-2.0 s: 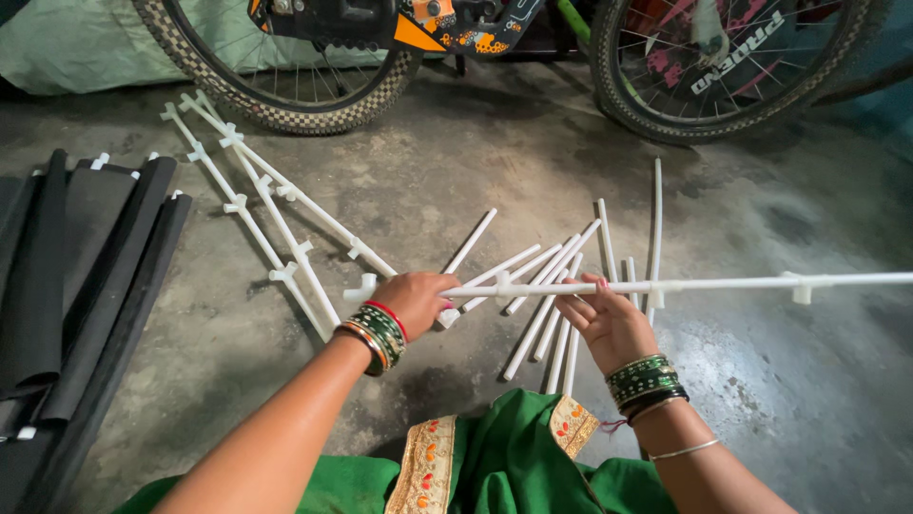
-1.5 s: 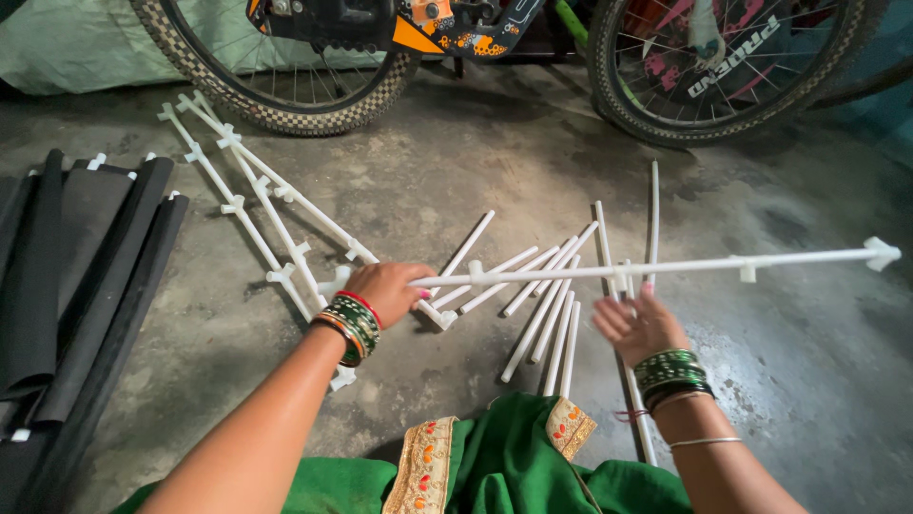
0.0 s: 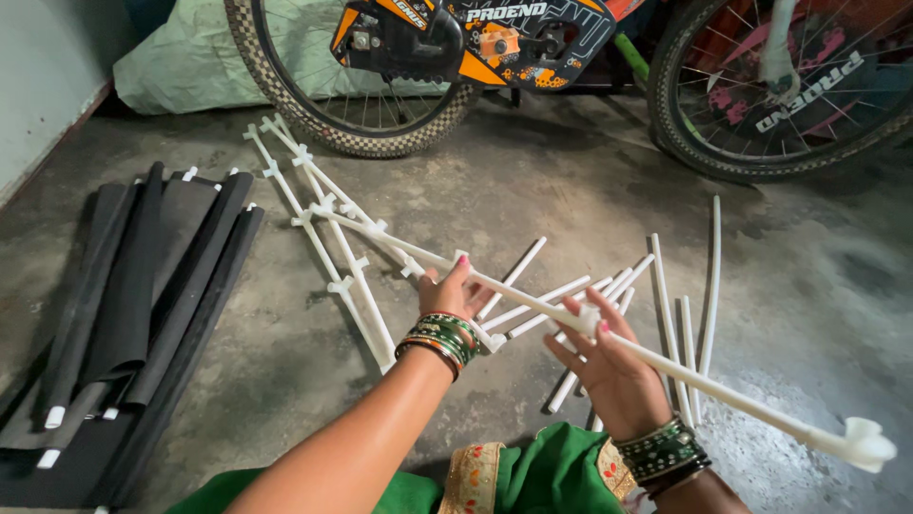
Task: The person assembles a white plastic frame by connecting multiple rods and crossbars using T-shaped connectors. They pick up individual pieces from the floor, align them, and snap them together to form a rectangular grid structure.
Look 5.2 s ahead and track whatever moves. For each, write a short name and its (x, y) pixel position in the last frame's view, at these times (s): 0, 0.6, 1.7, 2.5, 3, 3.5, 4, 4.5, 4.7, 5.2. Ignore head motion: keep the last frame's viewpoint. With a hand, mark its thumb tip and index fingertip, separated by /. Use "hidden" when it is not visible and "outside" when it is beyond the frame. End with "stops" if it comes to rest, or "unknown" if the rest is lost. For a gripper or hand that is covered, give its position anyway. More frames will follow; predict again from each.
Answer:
long white rod with connectors: (482, 280) (388, 254) (343, 233) (364, 252) (458, 276) (452, 264) (432, 262) (433, 277) (432, 281) (445, 269)
long white rod with connectors: (368, 224) (368, 224) (371, 225) (444, 242) (616, 247) (605, 248) (555, 240) (562, 250) (566, 248) (577, 248)
left hand: (466, 259)/(445, 264) (392, 252)/(355, 230) (373, 266)/(367, 250) (387, 274)/(383, 257) (474, 293)/(477, 286) (454, 289)/(450, 271) (447, 296)/(438, 265) (444, 351)/(428, 332) (441, 379)/(436, 380) (464, 373)/(450, 370)
right hand: (607, 324)/(590, 293) (664, 310)/(656, 297) (496, 352)/(498, 324) (626, 360)/(633, 355) (819, 437)/(820, 453) (660, 375)/(644, 385) (543, 360)/(532, 364) (539, 376)/(537, 376) (544, 374)/(542, 371) (557, 371)/(540, 366)

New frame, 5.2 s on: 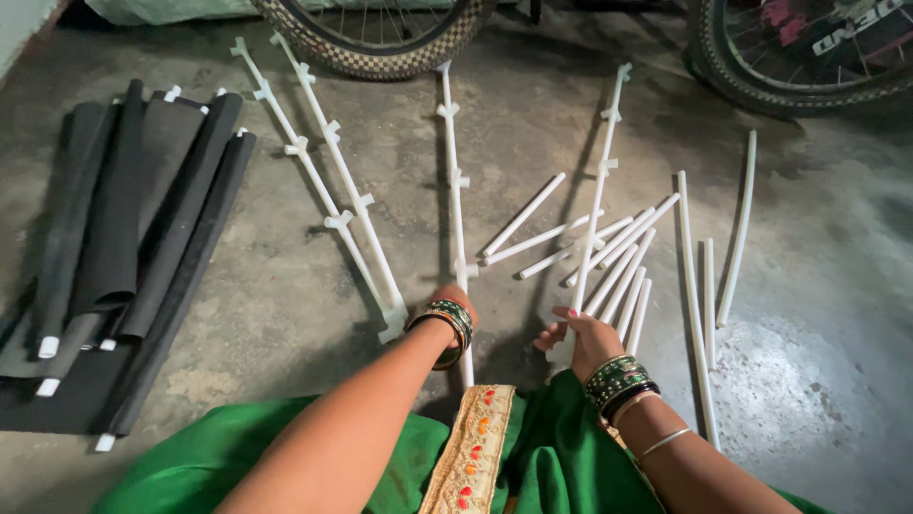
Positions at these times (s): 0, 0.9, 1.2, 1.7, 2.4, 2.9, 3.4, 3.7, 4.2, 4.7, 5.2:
long white rod with connectors: (456, 207) (446, 180) (447, 181) (445, 194) (453, 186) (471, 168) (470, 166) (471, 164) (468, 149) stops
short white rod: (626, 278) (626, 278) (626, 278) (626, 278) (646, 284) (647, 285) (673, 285) (663, 262) (526, 302) stops
left hand: (473, 315)/(460, 312) (438, 283)/(423, 263) (464, 298)/(449, 266) (485, 322)/(467, 286) (440, 323)/(432, 316) (444, 309)/(427, 300) (450, 299)/(430, 297) (450, 286)/(430, 286) (432, 254)/(427, 282) stops
right hand: (570, 315)/(552, 310) (592, 313)/(589, 310) (614, 324)/(608, 317) (620, 351)/(630, 340) (595, 340)/(616, 331) (609, 335)/(620, 342) (700, 331)/(685, 326) (731, 323)/(719, 308) (624, 298)/(606, 300) stops

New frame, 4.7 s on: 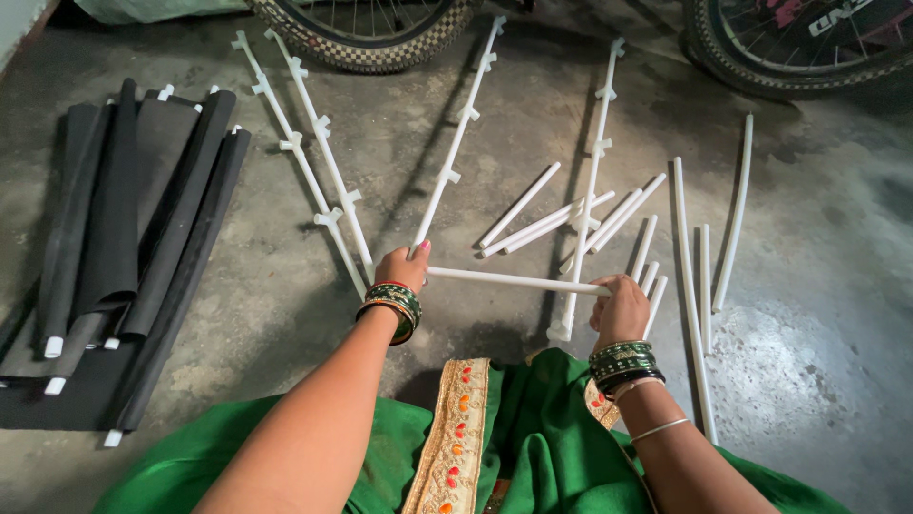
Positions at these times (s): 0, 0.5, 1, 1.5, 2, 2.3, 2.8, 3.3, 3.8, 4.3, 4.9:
long white rod with connectors: (461, 137) (460, 139) (460, 139) (458, 139) (458, 138) (457, 138) (458, 136) (442, 126) (440, 132) (437, 143) (437, 141)
short white rod: (519, 281) (518, 283) (516, 282) (515, 283) (515, 282) (512, 279) (510, 276) (499, 281) (491, 282) (481, 282) (477, 288)
left hand: (427, 242)/(423, 270) (427, 243)/(420, 269) (427, 244)/(419, 269) (426, 244)/(420, 268) (425, 243)/(418, 268) (421, 239)/(418, 266) (416, 233)/(418, 263) (408, 224)/(405, 247) (408, 233)/(395, 244) (502, 292)/(514, 277) (497, 295)/(513, 283)
right hand: (617, 282)/(597, 285) (613, 281)/(596, 284) (611, 280)/(596, 282) (611, 279)/(593, 281) (611, 278)/(593, 280) (614, 274)/(593, 275) (604, 265)/(586, 274) (585, 282)/(574, 291) (570, 283)/(562, 292) (583, 281)/(569, 300) (566, 292)/(562, 298)

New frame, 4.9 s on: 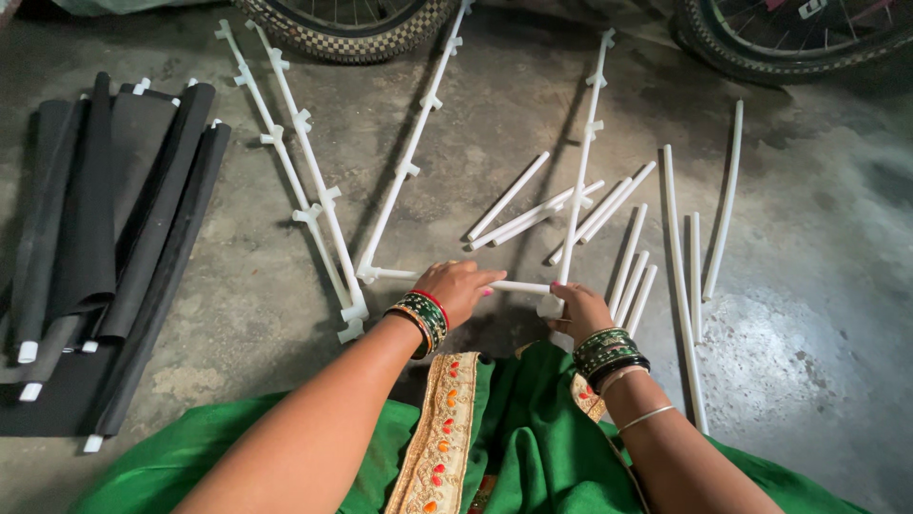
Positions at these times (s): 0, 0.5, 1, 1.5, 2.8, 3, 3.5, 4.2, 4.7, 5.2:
long white rod with connectors: (419, 131) (419, 135) (417, 136) (408, 131) (428, 139) (432, 137) (438, 140) (444, 144) (442, 140) (441, 158)
long white rod with connectors: (585, 158) (586, 147) (584, 148) (565, 151) (580, 151) (583, 153) (591, 157) (595, 166) (593, 165) (603, 178)
short white rod: (465, 281) (469, 285) (469, 288) (455, 289) (487, 297) (489, 299) (493, 304) (481, 309) (479, 314) (473, 342)
left hand: (485, 289)/(500, 275) (500, 290)/(507, 281) (503, 293)/(507, 287) (534, 303)/(526, 299) (405, 242)/(407, 261) (408, 241)/(409, 260) (412, 245)/(405, 261) (410, 245)/(405, 260) (393, 236)/(399, 242) (400, 233)/(401, 242)
right hand: (555, 284)/(552, 290) (572, 263)/(567, 278) (591, 262)/(575, 275) (579, 270)/(565, 282) (589, 257)/(588, 285) (577, 263)/(588, 298) (586, 270)/(592, 302) (583, 275)/(584, 309) (595, 266)/(586, 274) (607, 256)/(566, 271)

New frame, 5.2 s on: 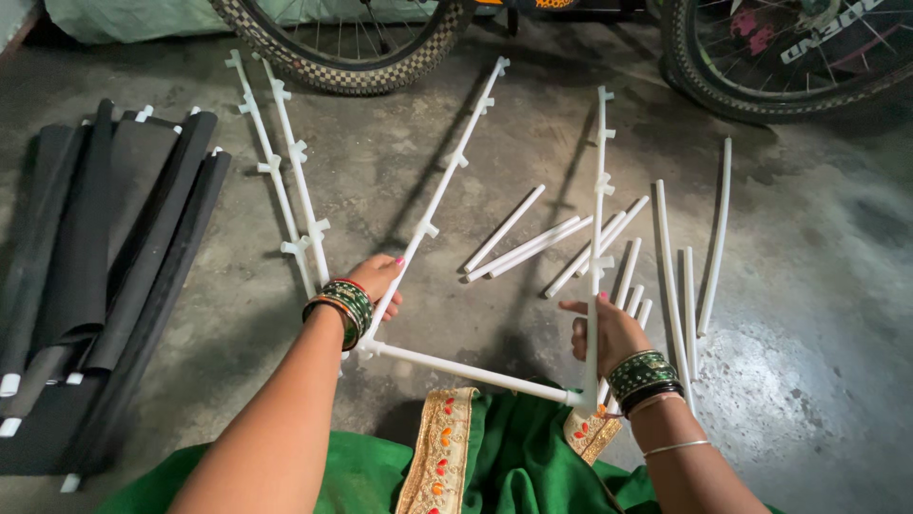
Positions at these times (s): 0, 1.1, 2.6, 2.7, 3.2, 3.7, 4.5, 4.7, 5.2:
long white rod with connectors: (441, 190) (450, 204) (454, 207) (453, 208) (452, 207) (445, 212) (461, 218) (484, 230) (481, 230)
long white rod with connectors: (599, 214) (593, 231) (600, 221) (598, 222) (585, 228) (593, 223) stops
short white rod: (471, 373) (483, 420) (483, 416) (482, 421) (480, 441) (491, 437) (486, 436) (488, 434) (484, 427)
left hand: (399, 263)/(400, 271) (424, 273)/(421, 266) (425, 276)/(421, 273) (425, 273)/(421, 269) (422, 273)/(416, 267) (410, 284)/(403, 275) (421, 291)/(407, 267) (418, 286)/(405, 269) (444, 315)/(425, 301)
right hand: (603, 289)/(563, 302) (583, 295)/(609, 286) (627, 262)/(617, 273) (621, 264)/(612, 274) (603, 270)/(584, 278) (610, 258)/(596, 275) (595, 264)/(602, 278) (612, 257)/(591, 277) (623, 257)/(596, 278)

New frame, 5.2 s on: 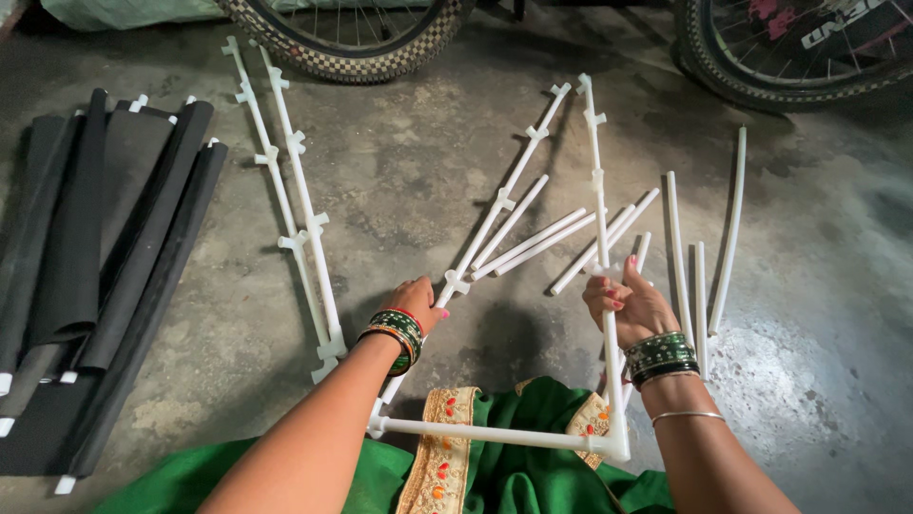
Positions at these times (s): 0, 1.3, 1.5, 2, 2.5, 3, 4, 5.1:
long white rod with connectors: (485, 227) (483, 214) (481, 214) (484, 217) (486, 218) (474, 198) (461, 191) (445, 188)
long white rod with connectors: (601, 217) (604, 236) (602, 238) (602, 238) (602, 238) (602, 238) (609, 232) (609, 214)
short white rod: (486, 434) (495, 430) (493, 430) (493, 430) (492, 420) (492, 411) (512, 406) (549, 394)
left hand: (447, 314)/(427, 301) (427, 283)/(427, 288) (427, 282)/(427, 289) (432, 288)/(435, 286) (436, 287)/(445, 280) (441, 275)/(449, 263) (444, 266)/(452, 259) (445, 255)/(451, 263)
right hand: (634, 257)/(605, 279) (618, 296)/(610, 296) (618, 288)/(615, 284) (432, 404)/(440, 384) (431, 423)/(437, 404) (428, 412)/(430, 393) (454, 411)/(449, 391) (471, 390)/(476, 378)

